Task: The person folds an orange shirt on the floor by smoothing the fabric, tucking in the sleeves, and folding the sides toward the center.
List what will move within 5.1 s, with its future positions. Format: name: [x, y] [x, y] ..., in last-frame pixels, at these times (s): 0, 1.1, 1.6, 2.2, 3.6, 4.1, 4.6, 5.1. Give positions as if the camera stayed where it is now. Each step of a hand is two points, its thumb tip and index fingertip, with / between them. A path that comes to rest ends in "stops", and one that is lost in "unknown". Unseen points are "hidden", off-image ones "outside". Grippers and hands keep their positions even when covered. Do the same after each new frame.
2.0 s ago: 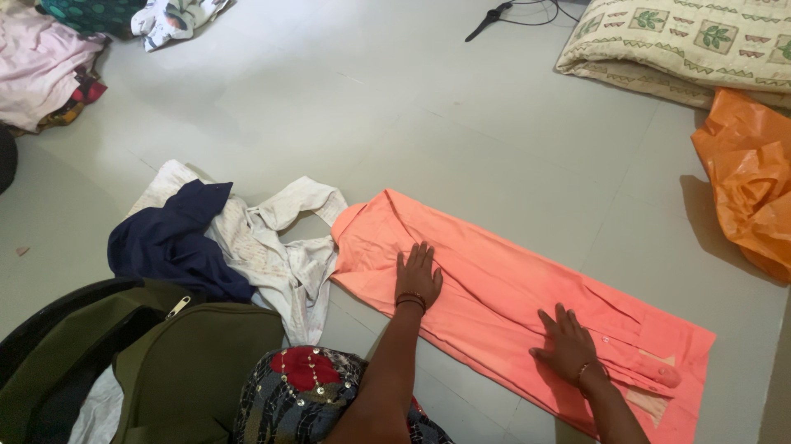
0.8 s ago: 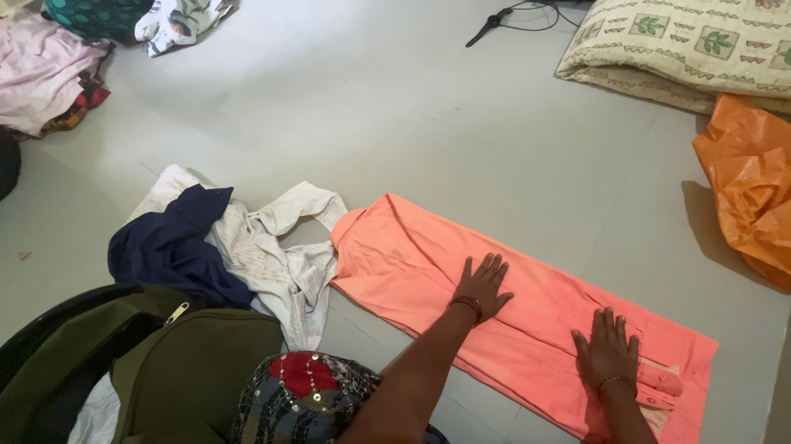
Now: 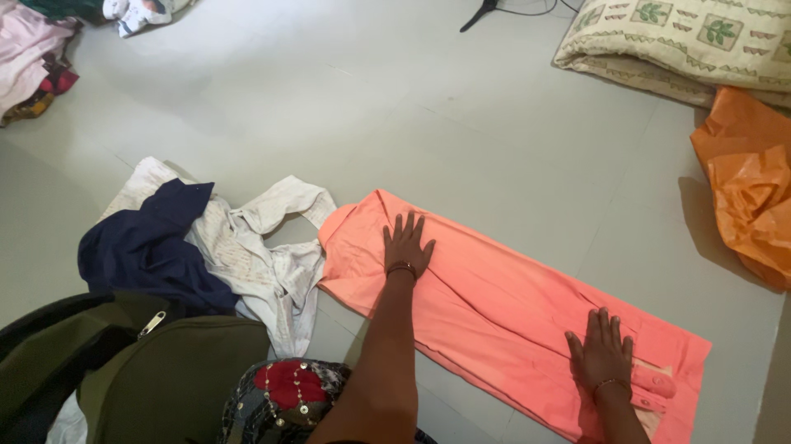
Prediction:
left hand: [433, 240]/[420, 214] [428, 246]/[415, 221] [427, 249]/[414, 224] [426, 248]/[413, 224] [426, 247]/[415, 225] [425, 246]/[413, 223] [426, 244]/[413, 220] [445, 315]/[441, 288]
right hand: [570, 333]/[597, 309] [600, 354]/[636, 326] [621, 356]/[638, 337] [620, 356]/[637, 339] [627, 355]/[644, 344] [623, 348]/[637, 335] [630, 347]/[643, 330] [629, 347]/[643, 331]

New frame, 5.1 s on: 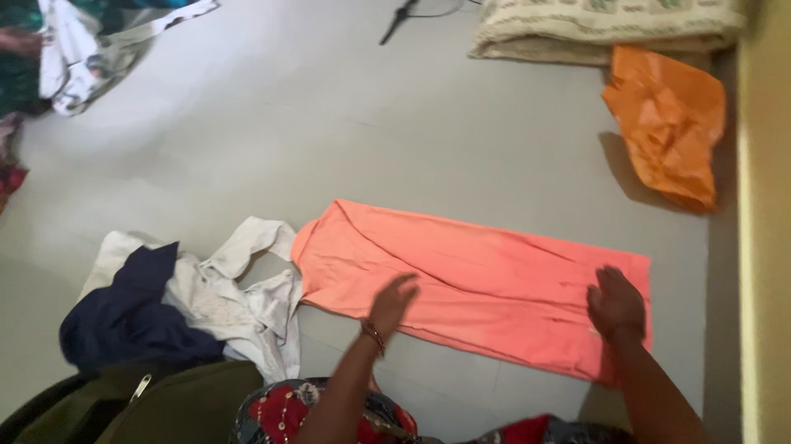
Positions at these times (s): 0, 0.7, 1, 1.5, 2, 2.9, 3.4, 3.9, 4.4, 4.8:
orange shirt: [470, 286] [470, 286] [470, 286] [470, 286] [466, 289] [459, 283] [452, 278] [464, 284] stops
left hand: [420, 301]/[411, 277] [434, 315]/[427, 300] [436, 312]/[428, 297] [488, 319]/[486, 295] [578, 302]/[582, 289] [535, 301]/[541, 293] [531, 298]/[534, 287] [561, 329]/[579, 306] [538, 344]/[539, 334] [563, 343]/[549, 334]
right hand: [590, 285]/[599, 268] [668, 310]/[670, 308] [631, 321]/[650, 331] [602, 322]/[621, 321] [596, 322]/[609, 325] [546, 324]/[532, 313] [578, 370]/[581, 343] [585, 329]/[589, 333] [578, 359]/[586, 336] [588, 354]/[603, 346]

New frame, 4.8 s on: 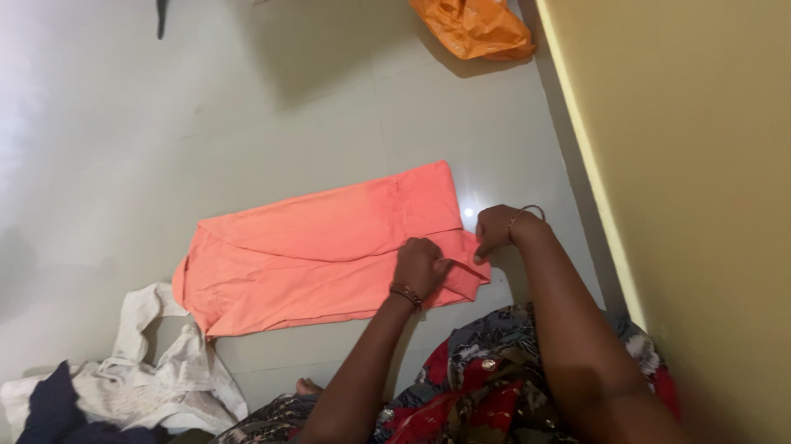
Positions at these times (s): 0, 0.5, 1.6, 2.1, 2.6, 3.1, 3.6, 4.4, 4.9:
left hand: [452, 263]/[439, 259] [434, 248]/[423, 261] [429, 250]/[395, 233] [425, 236]/[410, 242] [416, 247]/[398, 238] [424, 275]/[408, 253] [419, 277]/[403, 256] [427, 281]/[407, 292] [429, 244]/[393, 227]
right hand: [478, 261]/[490, 246] [480, 252]/[482, 243] [459, 240]/[451, 232] [434, 222]/[430, 217] [471, 221]/[476, 225] [466, 228]/[470, 235] [453, 222]/[465, 226] [463, 211]/[459, 207] [462, 206]/[458, 204]

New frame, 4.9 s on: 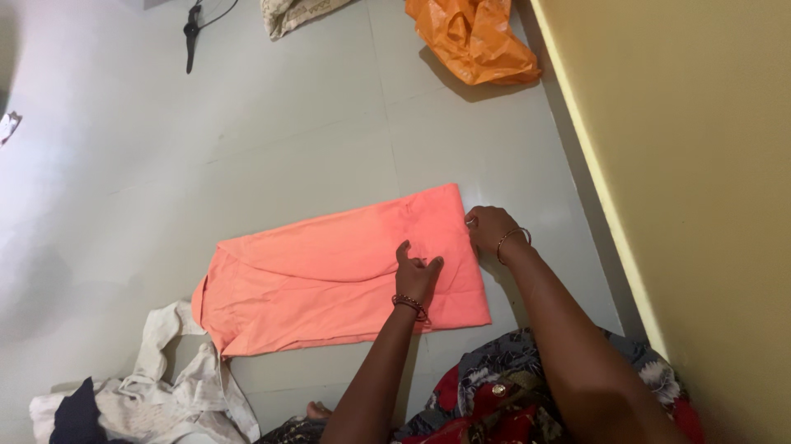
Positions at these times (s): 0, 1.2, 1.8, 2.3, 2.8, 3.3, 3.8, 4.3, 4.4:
orange shirt: [346, 274] [347, 270] [346, 269] [341, 277] [329, 277] stops
left hand: [441, 263]/[405, 247] [456, 254]/[422, 229] [461, 252]/[450, 224] [442, 250]/[432, 224] [401, 250]/[392, 228] [387, 256]/[374, 233] [399, 305]/[375, 283] [431, 270]/[413, 241] [426, 272]/[409, 243]
right hand: [473, 224]/[469, 222] [472, 257]/[478, 236] [481, 265]/[469, 230] [472, 242]/[474, 216] [474, 242]/[473, 222] [472, 239]/[475, 222] [443, 257]/[434, 246] [445, 277]/[426, 256] [446, 278]/[427, 253]

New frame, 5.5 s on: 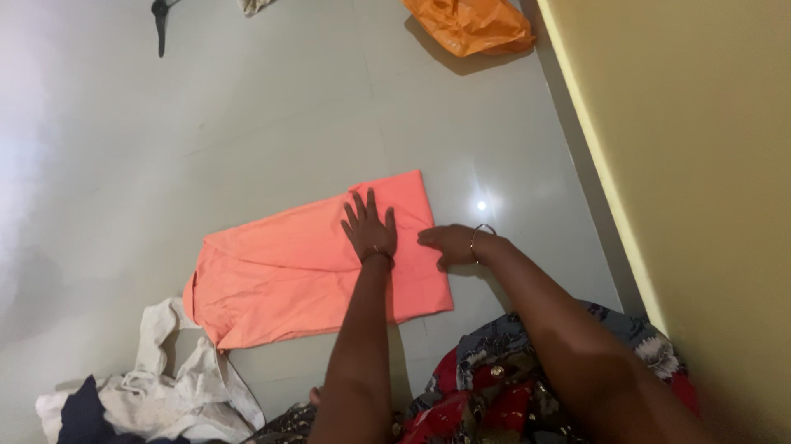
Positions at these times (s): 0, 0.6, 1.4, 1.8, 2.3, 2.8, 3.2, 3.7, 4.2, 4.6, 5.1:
orange shirt: [324, 264] [322, 261] [354, 236] [361, 238] [380, 233] [360, 217] [358, 208] [358, 209] [368, 205] [369, 205] [373, 199]
left hand: [391, 208]/[368, 189] [418, 260]/[406, 232] [381, 314]/[372, 290] [326, 352]/[311, 326] [352, 338]/[338, 308] [355, 324]/[351, 306] [361, 336]/[350, 307] [368, 344]/[357, 312] [386, 324]/[390, 300] [354, 304]/[360, 294] [350, 316]/[334, 287]
right hand: [442, 268]/[420, 238] [429, 222]/[427, 211] [438, 224]/[432, 212] [441, 228]/[443, 213] [426, 244]/[444, 201] [401, 195]/[407, 164] [379, 223]/[395, 189] [369, 210]/[391, 176] [375, 185]/[375, 151] [304, 241]/[290, 224] [282, 273]/[247, 248]

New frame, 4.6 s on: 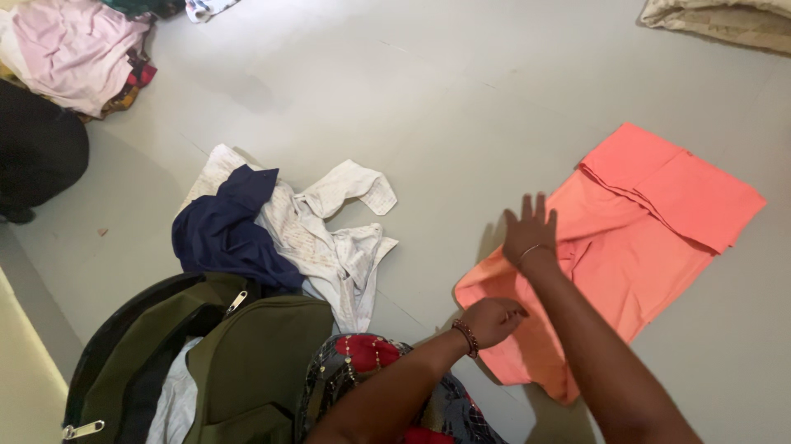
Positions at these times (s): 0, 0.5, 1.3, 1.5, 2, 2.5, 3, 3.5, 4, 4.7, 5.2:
orange shirt: [606, 257] [608, 252] [609, 261] [602, 261] [604, 281] [585, 287] [589, 291] [589, 291] [595, 305] [591, 331] [561, 439]
left hand: [518, 323]/[527, 317] [491, 321]/[495, 285] [488, 285]/[477, 277] [488, 310]/[475, 279] [491, 339]/[497, 298] [478, 300]/[457, 291] [502, 319]/[498, 310] [496, 323]/[494, 310] [491, 342]/[505, 309] [485, 370]/[495, 346] outside
right hand: [512, 230]/[510, 205] [494, 249]/[493, 207] [616, 378]/[628, 336] [613, 365]/[639, 347] [597, 368]/[624, 356] [591, 374]/[612, 382] [588, 387]/[591, 400] [599, 394]/[634, 371] [599, 407]/[592, 383] outside/[630, 416] outside

